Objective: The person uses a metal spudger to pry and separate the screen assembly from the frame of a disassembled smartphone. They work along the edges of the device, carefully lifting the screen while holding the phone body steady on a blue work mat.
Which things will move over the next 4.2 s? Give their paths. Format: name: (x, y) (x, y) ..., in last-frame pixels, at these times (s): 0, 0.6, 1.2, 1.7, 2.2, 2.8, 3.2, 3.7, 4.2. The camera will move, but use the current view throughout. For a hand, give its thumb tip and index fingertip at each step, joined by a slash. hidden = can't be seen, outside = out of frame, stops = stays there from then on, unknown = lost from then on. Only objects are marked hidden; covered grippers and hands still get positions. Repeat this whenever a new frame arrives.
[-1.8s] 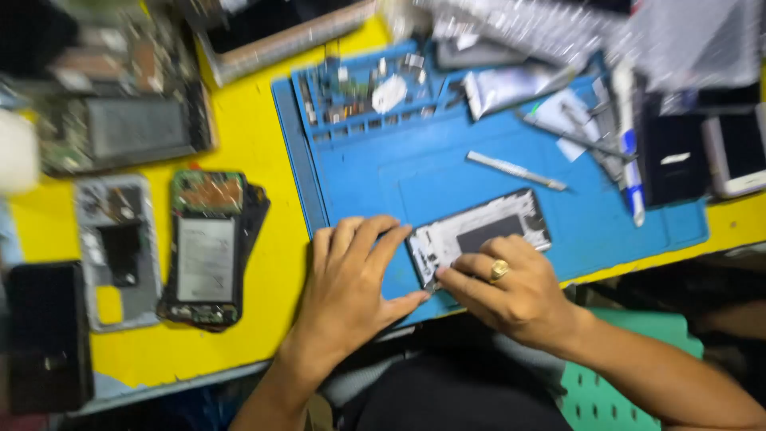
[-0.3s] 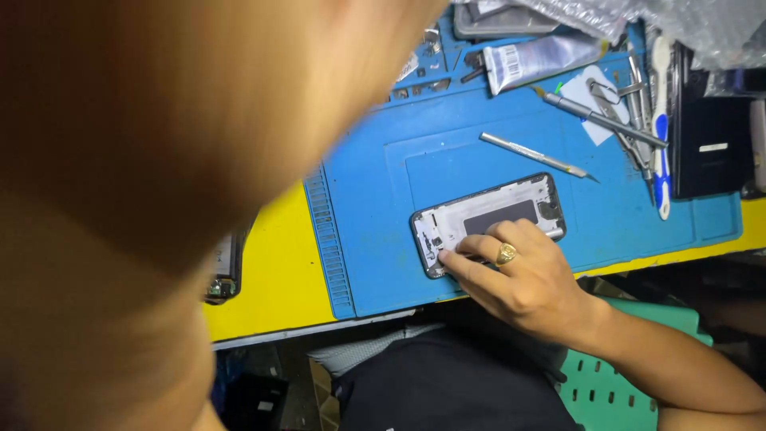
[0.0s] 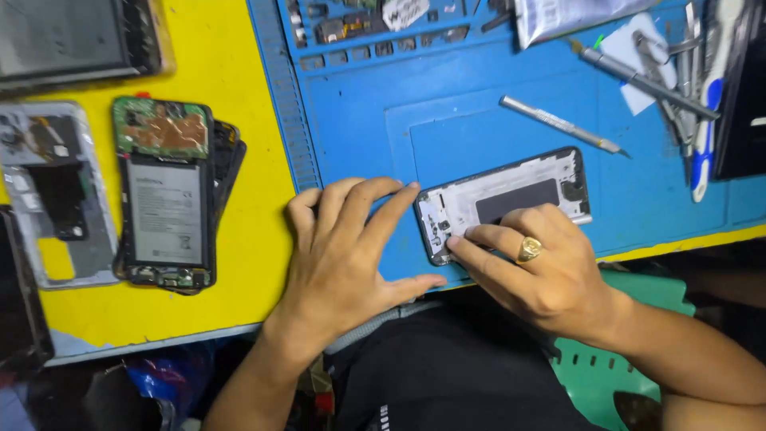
phone frame with silver plate and black rectangle: (504, 205) (492, 199) (492, 200) (509, 202) (490, 223) (468, 215) (459, 208) stops
gray metal craft knife: (572, 220) (558, 220) (559, 215) (571, 187) (619, 183) (597, 249) (589, 249) (594, 260) (594, 260)
left hand: (444, 283)/(415, 191) (441, 255)/(412, 188) (437, 249)/(411, 191) (501, 259)/(494, 153) (472, 193)/(480, 190) (443, 284)/(502, 192) (458, 302)/(458, 204) (459, 297)/(454, 205) (466, 295)/(453, 206)
right hand: (462, 255)/(456, 239) (457, 242)/(450, 228) (455, 253)/(447, 238) (575, 180)/(587, 176) (617, 178)/(625, 180) (493, 291)/(485, 273) (482, 287)/(477, 271) stops

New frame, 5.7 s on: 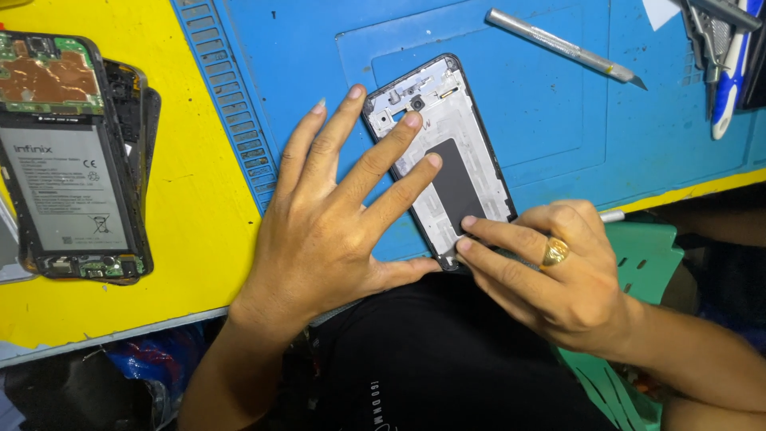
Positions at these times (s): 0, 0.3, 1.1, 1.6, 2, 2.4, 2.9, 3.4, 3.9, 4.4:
phone frame with silver plate and black rectangle: (440, 163) (442, 162) (441, 165) (442, 164) (445, 168) (443, 168) (449, 167) (453, 173) (540, 170) (602, 130)
gray metal craft knife: (606, 218) (607, 217) (605, 209) (603, 203) (607, 209) (603, 200) (582, 257) (576, 264) (708, 255) outside
left hand: (455, 269)/(434, 162) (454, 264)/(431, 162) (471, 276)/(442, 153) (471, 277)/(441, 156) (472, 276)/(441, 157) (465, 270)/(443, 158) (458, 243)/(445, 264) (464, 249)/(448, 266) (518, 217)/(521, 262) (586, 66)/(554, 100)
right hand: (471, 259)/(466, 241) (473, 257)/(467, 242) (468, 247)/(461, 234) (465, 244)/(459, 231) (470, 248)/(464, 234) (465, 239)/(460, 227) (511, 260)/(498, 249) (513, 263)/(499, 260) (606, 257)/(613, 229) (694, 157)/(687, 123)

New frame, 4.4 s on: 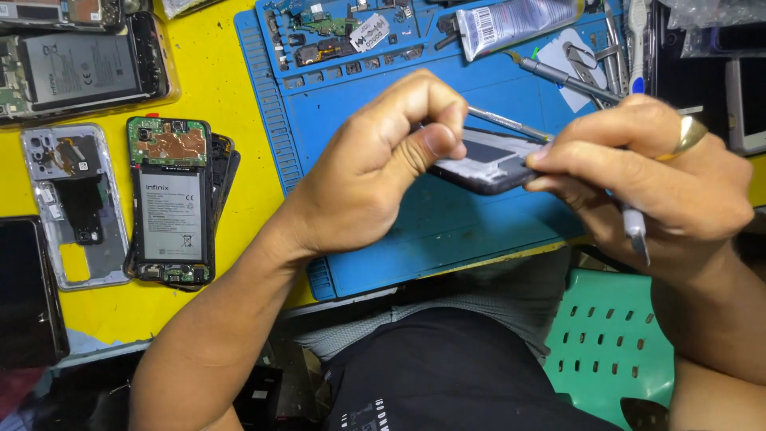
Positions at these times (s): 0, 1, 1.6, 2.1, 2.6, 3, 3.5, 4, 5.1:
phone frame with silver plate and black rectangle: (481, 158) (462, 177) (387, 100) (383, 77) (318, 79) (294, 103) (290, 151) (302, 182) (317, 123)
gray metal craft knife: (631, 215) (617, 211) (542, 125) stops
metal tweezers: hidden hidden hidden outside (441, 153) (437, 173) (442, 195) (435, 188) (434, 194)
left hand: (451, 127)/(454, 144) (429, 229)/(483, 145) (370, 81)/(396, 63) (360, 71)/(364, 21) (204, 75)/outside (179, 141)/(319, 39) (193, 232)/(287, 69) (242, 292)/(300, 104) (227, 119)/(342, 69)
right hand: (535, 172)/(534, 157) (580, 167)/(621, 127) (626, 70)/(632, 70) outside (446, 171)/(432, 146) (441, 190)/(426, 161) (437, 204)/(415, 173) (429, 198)/(406, 170) (441, 173)/(406, 170)

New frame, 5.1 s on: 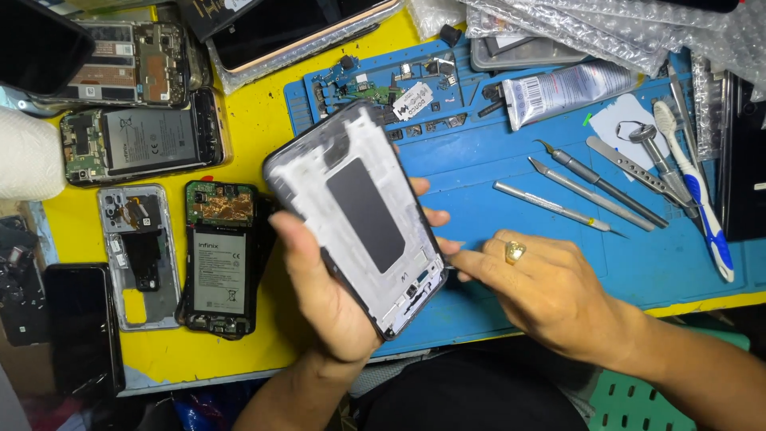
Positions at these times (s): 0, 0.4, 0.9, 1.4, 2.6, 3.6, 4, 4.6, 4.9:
phone frame with silver plate and black rectangle: (361, 219) (397, 217) (402, 217) (401, 216) (417, 223) (415, 202) (380, 165) (383, 171) (387, 172)
metal tweezers: (476, 280) (476, 281) (507, 266) (477, 288) (481, 284) (482, 261) (461, 232) (465, 240) (460, 238)
left hand: (279, 224)/(387, 160) (330, 179)/(438, 171) (336, 177)/(440, 174) (336, 176)/(441, 176) (358, 177)/(449, 179) (353, 153)/(453, 156) (305, 109)/(420, 118) (321, 122)/(421, 129) (324, 122)/(423, 131)
right hand: (484, 261)/(447, 254) (480, 287)/(467, 274) (476, 281)/(467, 275) (462, 297)/(464, 283) (475, 287)/(481, 283) (468, 281)/(470, 264) (444, 256)/(441, 238) (446, 279)/(445, 233) (443, 259)/(431, 233)

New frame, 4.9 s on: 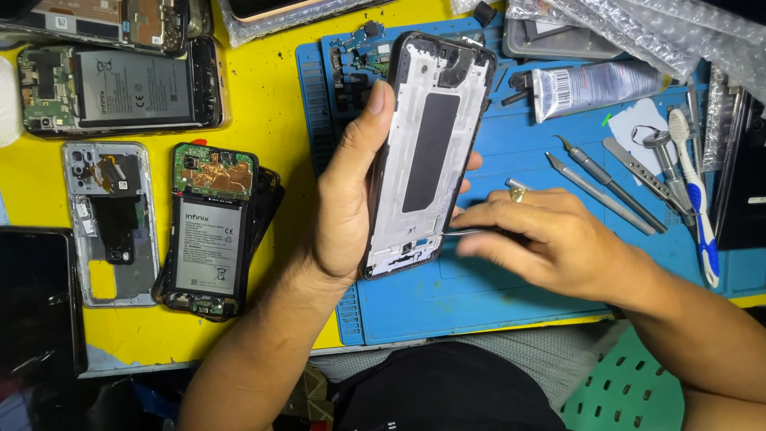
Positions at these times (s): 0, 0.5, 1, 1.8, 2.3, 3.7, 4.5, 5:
phone frame with silver plate and black rectangle: (429, 156) (434, 166) (435, 171) (434, 171) (439, 175) (429, 171) (420, 169) (414, 170)
silver craft knife with yellowish collar: (571, 202) (571, 202) (571, 202) hidden hidden (535, 268) (617, 159) (617, 159)
metal tweezers: (485, 232) (483, 236) (471, 236) (493, 237) (492, 234) (492, 227) (507, 228) (483, 221)
left hand: (372, 93)/(468, 116) (384, 106)/(474, 126) (385, 106)/(473, 128) (393, 111)/(473, 132) (389, 107)/(475, 124) (382, 108)/(468, 124) (375, 104)/(459, 111) (356, 97)/(454, 116)
right hand: (464, 253)/(453, 225) (467, 258)/(463, 239) (473, 246)/(456, 229) (471, 273)/(472, 233) (477, 249)/(467, 238) (484, 253)/(482, 216) (511, 266)/(535, 210) (466, 249)/(467, 208)

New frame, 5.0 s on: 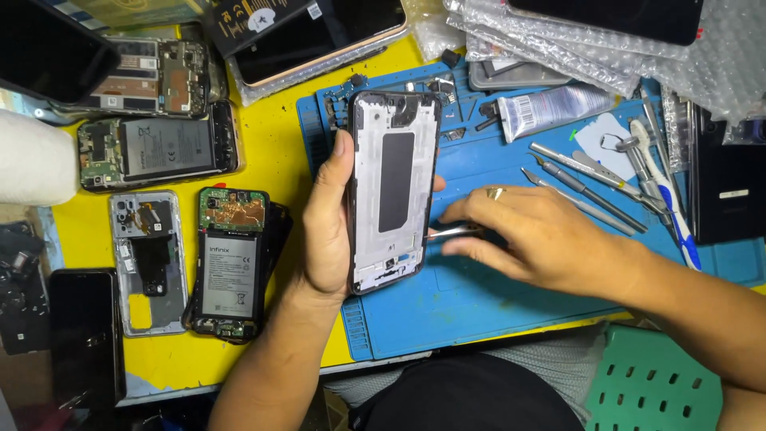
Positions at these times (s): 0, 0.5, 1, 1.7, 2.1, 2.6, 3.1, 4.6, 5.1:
phone frame with silver plate and black rectangle: (394, 192) (398, 195) (403, 195) (407, 192) (401, 191) (406, 194) (403, 194) (404, 197) (413, 202)
metal tweezers: (462, 231) (458, 235) (456, 233) (456, 235) (457, 257) (454, 230) (455, 247) (456, 250) (461, 225)
left hand: (339, 138)/(424, 145) (346, 145)/(427, 146) (348, 142)/(435, 146) (354, 140)/(435, 138) (347, 138)/(426, 139) (351, 146)/(434, 150) (351, 146)/(433, 149) (352, 151)/(430, 152) (363, 160)/(440, 158)
right hand: (449, 257)/(447, 222) (453, 245)/(459, 235) (460, 242)/(449, 230) (465, 242)/(448, 234) (465, 263)/(448, 251) (462, 234)/(452, 227) (465, 249)/(449, 241) (469, 249)/(452, 243) (468, 229)/(460, 219)

